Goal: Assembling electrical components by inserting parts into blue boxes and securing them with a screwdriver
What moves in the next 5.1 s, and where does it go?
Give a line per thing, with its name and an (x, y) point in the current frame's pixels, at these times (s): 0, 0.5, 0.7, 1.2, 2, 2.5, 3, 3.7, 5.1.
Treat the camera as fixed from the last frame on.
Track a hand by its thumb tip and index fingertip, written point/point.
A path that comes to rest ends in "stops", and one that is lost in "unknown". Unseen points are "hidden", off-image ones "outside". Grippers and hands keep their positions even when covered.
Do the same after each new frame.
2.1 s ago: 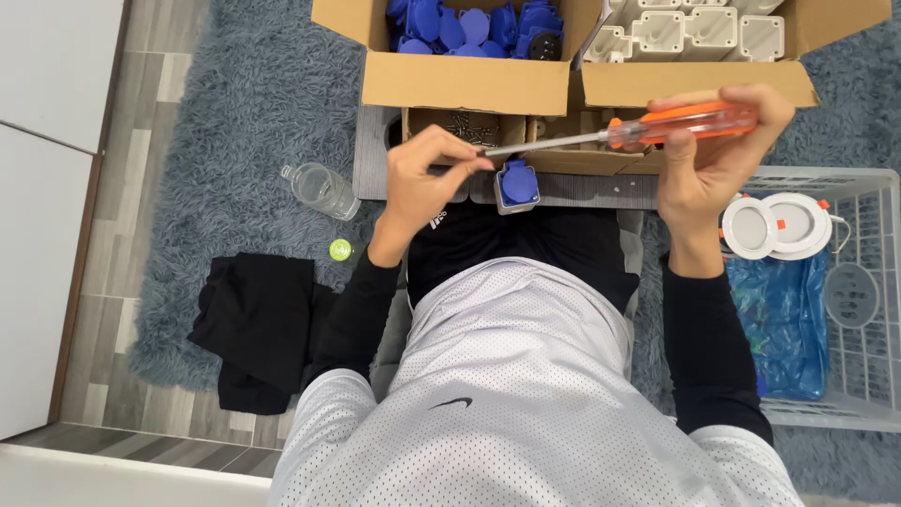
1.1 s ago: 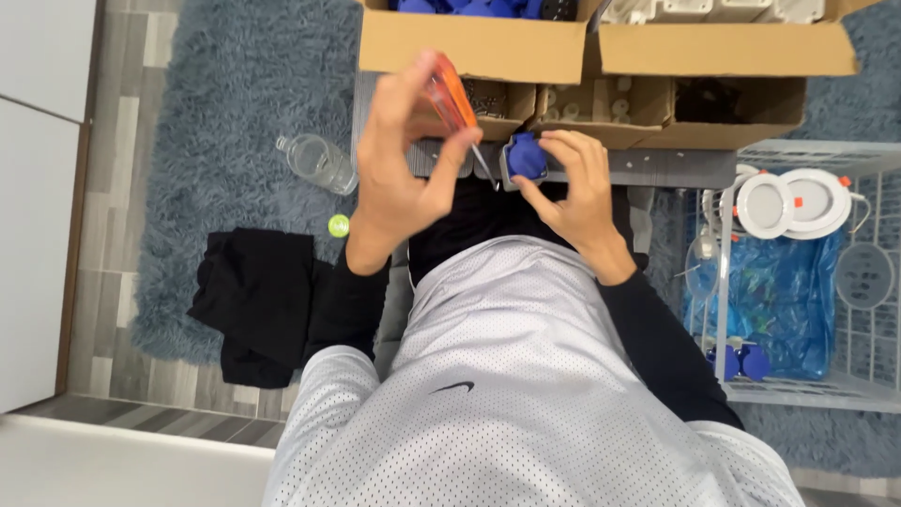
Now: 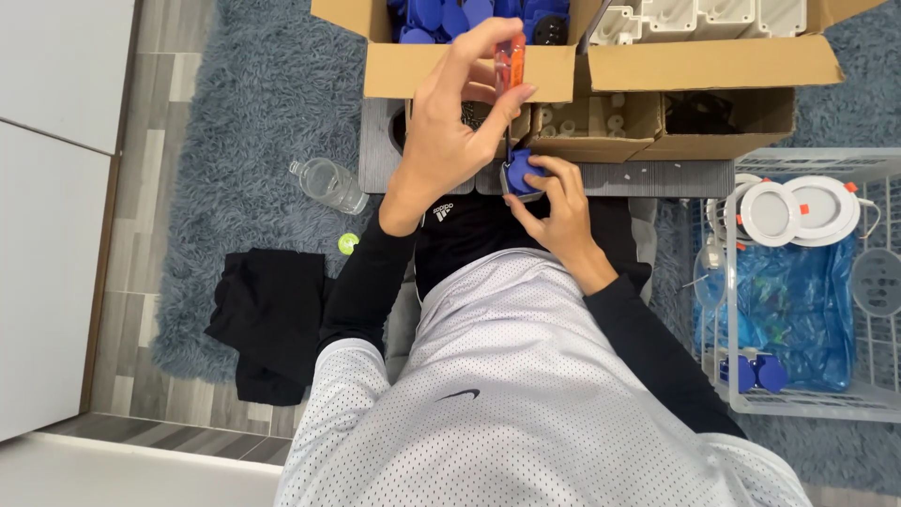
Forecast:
orange-handled screwdriver: (510, 85) (504, 85) (504, 81) (502, 98) (510, 95) (514, 92) (517, 92) (524, 100) (523, 102)
left hand: (528, 86)/(517, 32) (523, 86)/(506, 33) (519, 79)/(504, 22) (527, 96)/(508, 65) (531, 92)/(533, 39) (535, 89)/(534, 34) (527, 88)/(533, 38) (522, 91)/(544, 45) (520, 91)/(544, 44)

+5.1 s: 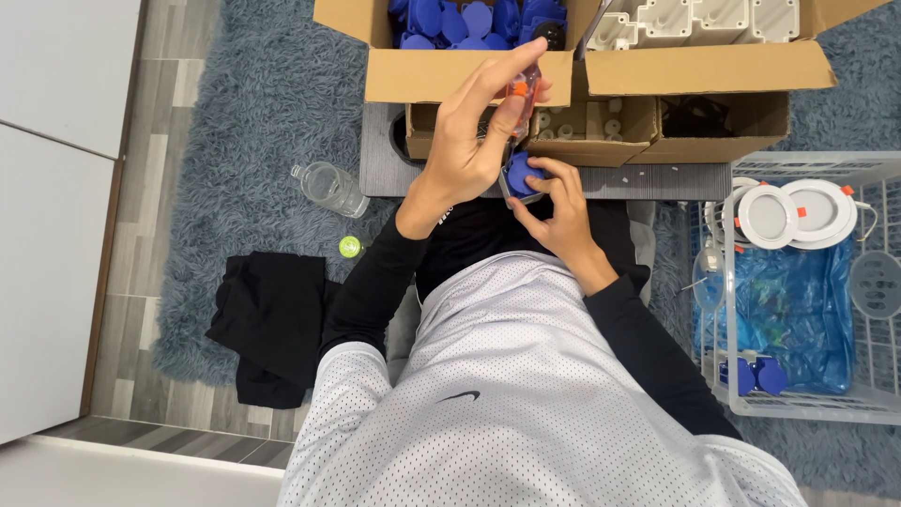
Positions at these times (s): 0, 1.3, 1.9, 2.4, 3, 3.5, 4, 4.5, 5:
left hand: (517, 96)/(539, 50) (545, 107)/(539, 53) (533, 103)/(536, 49) (533, 101)/(534, 48) (516, 97)/(536, 50) (510, 95)/(531, 49) (535, 114)/(536, 55) (537, 105)/(531, 52) (513, 102)/(529, 51)

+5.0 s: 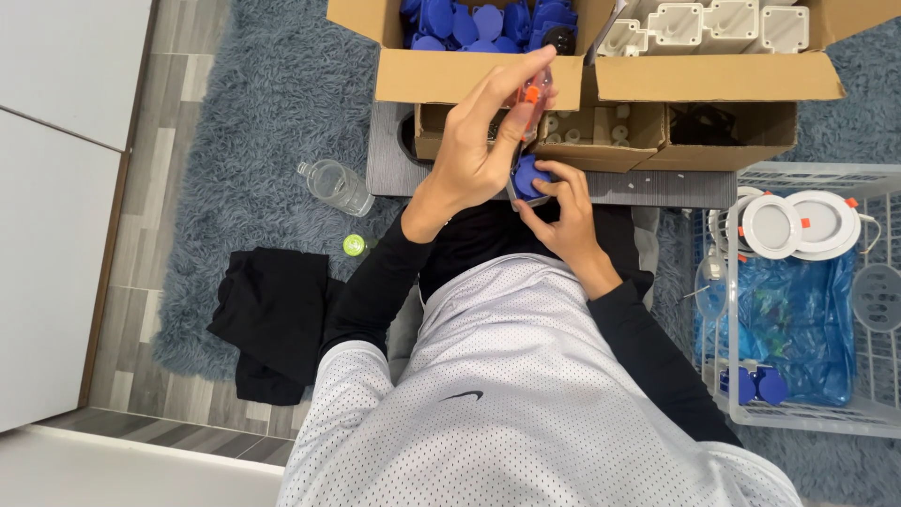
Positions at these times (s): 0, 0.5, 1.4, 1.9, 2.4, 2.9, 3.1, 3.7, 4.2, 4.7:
orange-handled screwdriver: (531, 114) (529, 114) (452, 105) (459, 109) (459, 107) (414, 109) (405, 116) (401, 105) (395, 109) (407, 122)
small metal screw: hidden hidden hidden hidden hidden (491, 125) (500, 125) (502, 113) (514, 123) (523, 143)
left hand: (528, 105)/(546, 56) (546, 124)/(550, 54) (468, 112)/(421, 72) (476, 114)/(435, 72) (475, 112)/(436, 68) (428, 110)/(342, 77) (410, 111)/(307, 84) (402, 101)/(295, 78) (389, 103)/(280, 82) (402, 111)/(293, 89)
right hand: (516, 201)/(537, 187) (517, 201)/(537, 187) (517, 200)/(537, 187) (515, 201)/(537, 186) (516, 200)/(536, 186) (518, 195)/(536, 175) (524, 172)/(534, 146) (500, 115)/(493, 107) (511, 126)/(517, 113) (509, 150)/(523, 145)

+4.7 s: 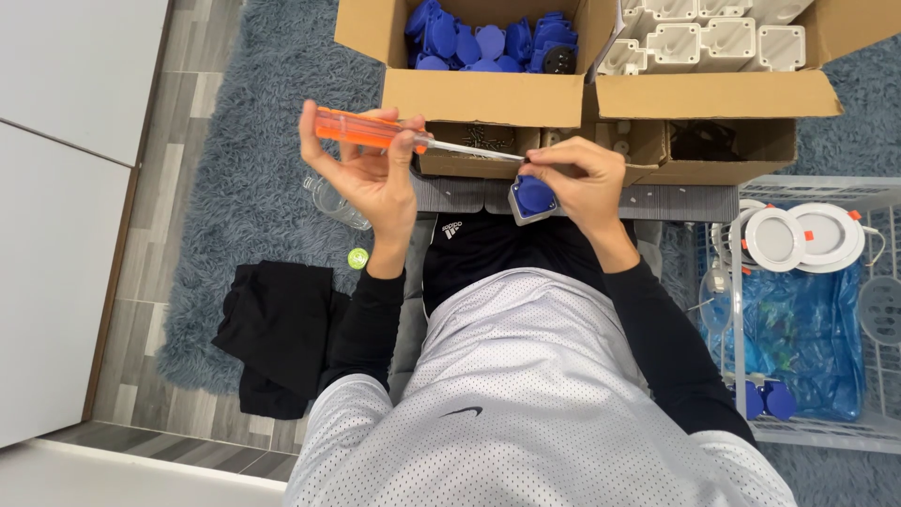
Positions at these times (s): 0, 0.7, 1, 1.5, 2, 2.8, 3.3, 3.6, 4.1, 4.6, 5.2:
orange-handled screwdriver: (415, 139) (418, 154) (443, 154) (473, 159) (497, 160) (518, 165) (518, 168) stops
small metal screw: (528, 159) (508, 187) (504, 195) (518, 207) hidden hidden hidden hidden hidden hidden hidden
left hand: (411, 129)/(305, 109) (421, 153)/(334, 111) (461, 160)/(400, 108) (491, 163)/(442, 110) (516, 172)/(477, 111) (502, 154)/(526, 118) (505, 158)/(529, 119) (529, 167)/(531, 119) (529, 172)/(536, 122) (522, 171)/(543, 127) (535, 184)/(536, 124)
right hand: (514, 165)/(528, 160) (522, 214)/(532, 185) (516, 220)/(524, 186) stops

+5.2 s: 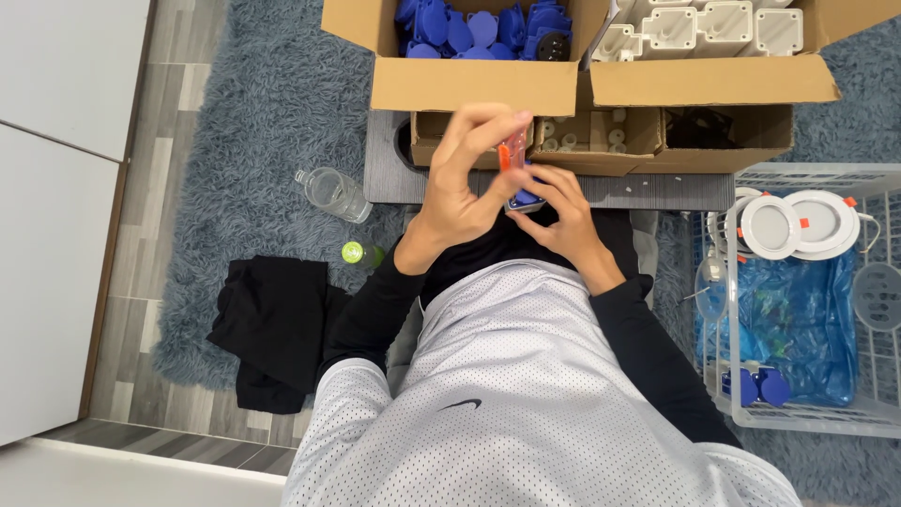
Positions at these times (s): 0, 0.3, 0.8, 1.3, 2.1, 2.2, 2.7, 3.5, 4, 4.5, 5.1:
left hand: (522, 174)/(523, 111) (508, 160)/(529, 110) (521, 171)/(524, 112) (526, 166)/(519, 112) (524, 163)/(516, 104) (509, 156)/(520, 105) (517, 169)/(518, 107) (522, 167)/(511, 111) (500, 162)/(517, 112) (522, 178)/(513, 117) (506, 166)/(511, 114)

